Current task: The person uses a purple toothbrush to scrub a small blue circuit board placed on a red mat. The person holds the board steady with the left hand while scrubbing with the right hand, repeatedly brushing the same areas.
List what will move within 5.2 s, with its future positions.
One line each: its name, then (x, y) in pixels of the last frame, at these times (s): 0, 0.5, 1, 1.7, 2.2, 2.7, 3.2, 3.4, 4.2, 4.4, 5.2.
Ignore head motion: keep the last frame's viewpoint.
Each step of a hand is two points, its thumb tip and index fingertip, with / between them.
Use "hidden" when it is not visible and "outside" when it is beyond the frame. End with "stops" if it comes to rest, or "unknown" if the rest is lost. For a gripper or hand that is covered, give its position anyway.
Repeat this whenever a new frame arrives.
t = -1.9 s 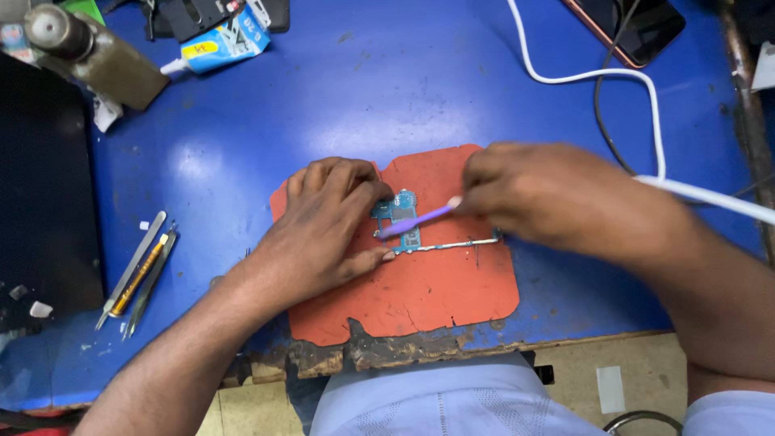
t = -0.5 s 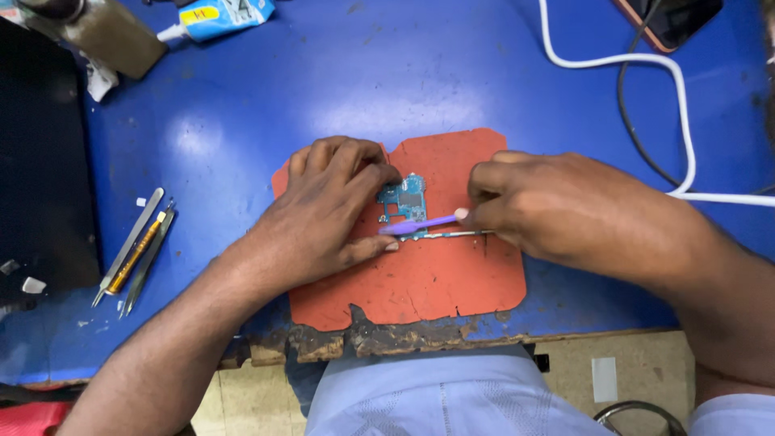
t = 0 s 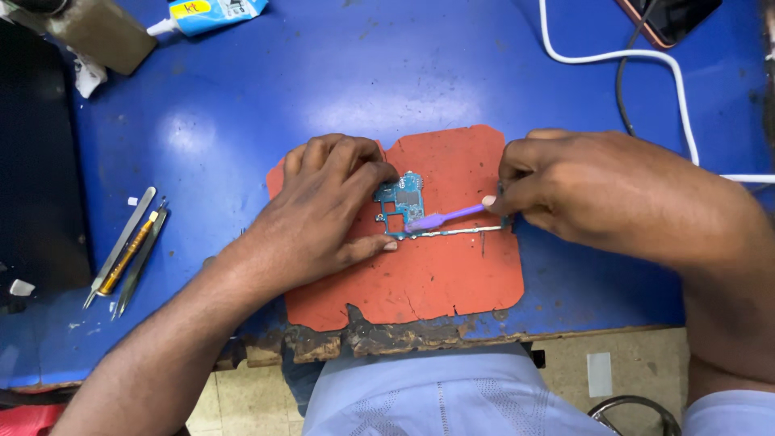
purple toothbrush: (453, 216) (421, 212) (423, 196) (419, 187) (427, 181) (434, 179) (419, 186) (436, 179) (434, 185) (421, 186) (448, 180)
right hand: (524, 219)/(488, 217) (505, 231)/(471, 217) (491, 217)/(461, 200) (499, 207)/(465, 189) (485, 193)/(473, 182) (490, 202)/(467, 188) (498, 204)/(474, 188) (497, 195)/(492, 189) (502, 210)/(474, 193) (506, 215)/(482, 195) (510, 201)/(479, 183)

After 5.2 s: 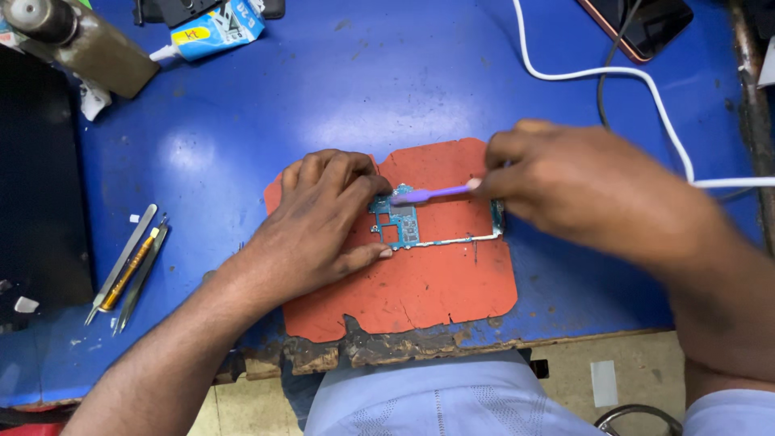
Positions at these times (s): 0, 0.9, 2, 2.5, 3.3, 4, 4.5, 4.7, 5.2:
purple toothbrush: (438, 193) (438, 199) (421, 196) (412, 199) (432, 193) (425, 198) (429, 199) (410, 200) (430, 193)
right hand: (499, 211)/(468, 195) (486, 216)/(470, 198) (491, 224)/(460, 205) (489, 228)/(463, 207) (485, 211)/(470, 199) (481, 214)/(460, 203) (492, 225)/(463, 207) (499, 230)/(465, 208) (478, 204)/(473, 195)

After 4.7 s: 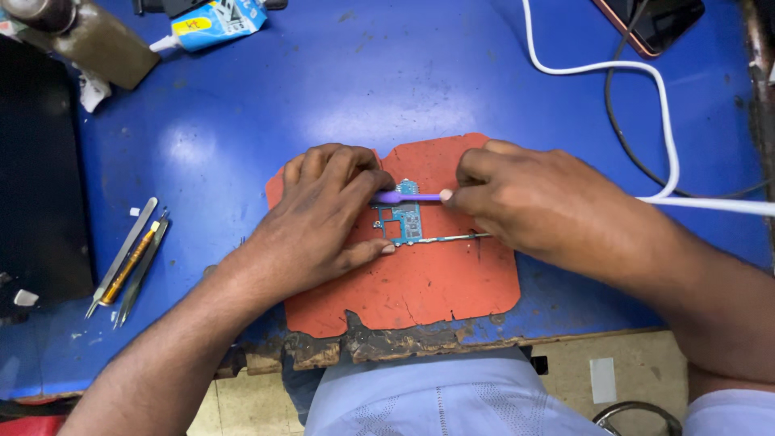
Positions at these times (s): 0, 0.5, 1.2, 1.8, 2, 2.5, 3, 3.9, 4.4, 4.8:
purple toothbrush: (413, 197) (434, 190) (421, 193) (425, 190) (443, 194) (411, 217) (440, 209) (438, 213) (432, 224) (443, 220)
right hand: (503, 229)/(469, 206) (482, 202)/(477, 193) (500, 217)/(465, 195) (497, 212)/(474, 199) (501, 210)/(463, 195) (495, 234)/(462, 225) (502, 222)/(472, 213) (506, 224)/(478, 220) (499, 233)/(474, 230) (512, 231)/(479, 221)

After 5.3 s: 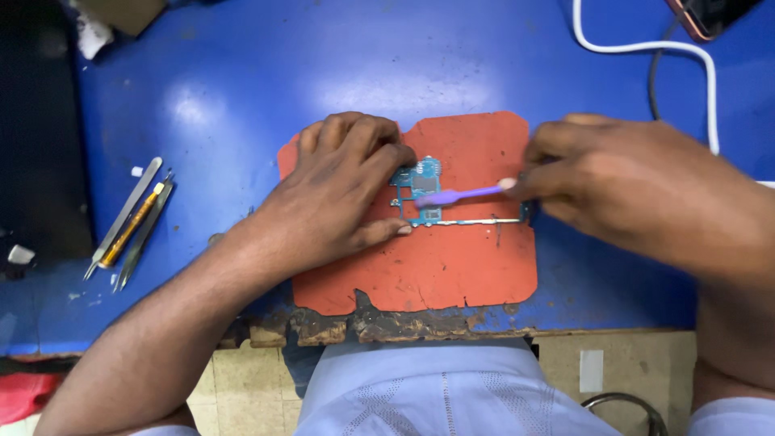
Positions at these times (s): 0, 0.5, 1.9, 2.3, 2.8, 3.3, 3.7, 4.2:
purple toothbrush: (467, 194) (430, 189) (444, 169) (436, 172) (460, 177) (455, 195) (463, 189) (465, 201)
white cable: (708, 59) (716, 56) (718, 59) (721, 56) (724, 60) (729, 55) (721, 57) (718, 54)
right hand: (531, 213)/(496, 193) (507, 223)/(475, 195) (513, 189)/(494, 172) (514, 218)/(482, 183) (532, 200)/(493, 182) (530, 212)/(493, 205) (535, 205)/(507, 200) (541, 218)/(505, 210)

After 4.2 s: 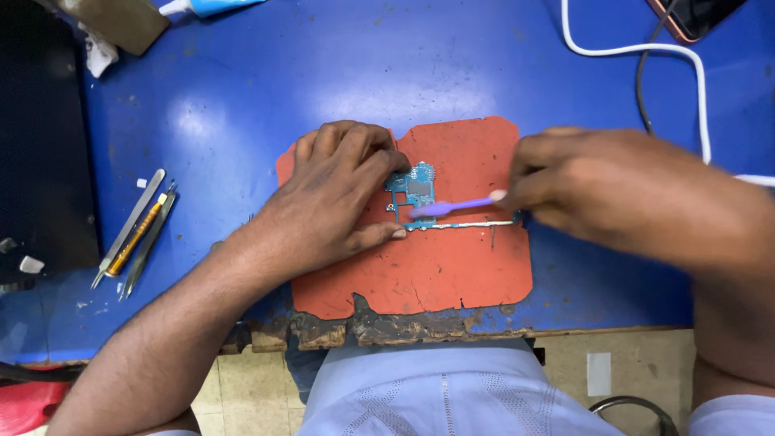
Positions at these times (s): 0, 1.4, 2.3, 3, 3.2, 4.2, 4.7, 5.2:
purple toothbrush: (460, 206) (430, 179) (423, 179) (449, 167) (421, 175) (428, 177) (437, 174) (454, 165)
right hand: (534, 222)/(499, 214) (509, 205)/(486, 184) (511, 199)/(472, 174) (505, 181)/(487, 170) (511, 186)/(473, 166) (517, 199)/(471, 180) (534, 189)/(485, 170) (528, 183)/(494, 173)

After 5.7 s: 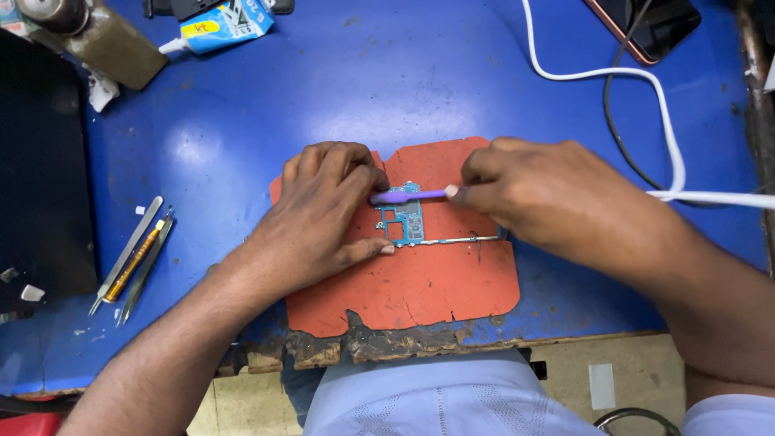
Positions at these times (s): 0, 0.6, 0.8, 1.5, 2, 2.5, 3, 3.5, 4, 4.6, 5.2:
purple toothbrush: (418, 195) (419, 194) (444, 184) (424, 208) (457, 207) (434, 226) hidden hidden hidden (448, 125) (432, 180)
white cable: (656, 82) (650, 82) (651, 81) (650, 84) (650, 82) (656, 80) (687, 43) outside outside (690, 39) (690, 45)
right hand: (502, 205)/(472, 190) (505, 210)/(469, 192) (504, 206)/(475, 188) (496, 228)/(461, 209) (520, 212)/(487, 202) (529, 234)/(486, 226) (500, 176)/(476, 161) (493, 155)/(474, 138) (494, 136)/(479, 117) (493, 132)/(487, 114) (478, 183)/(467, 173)

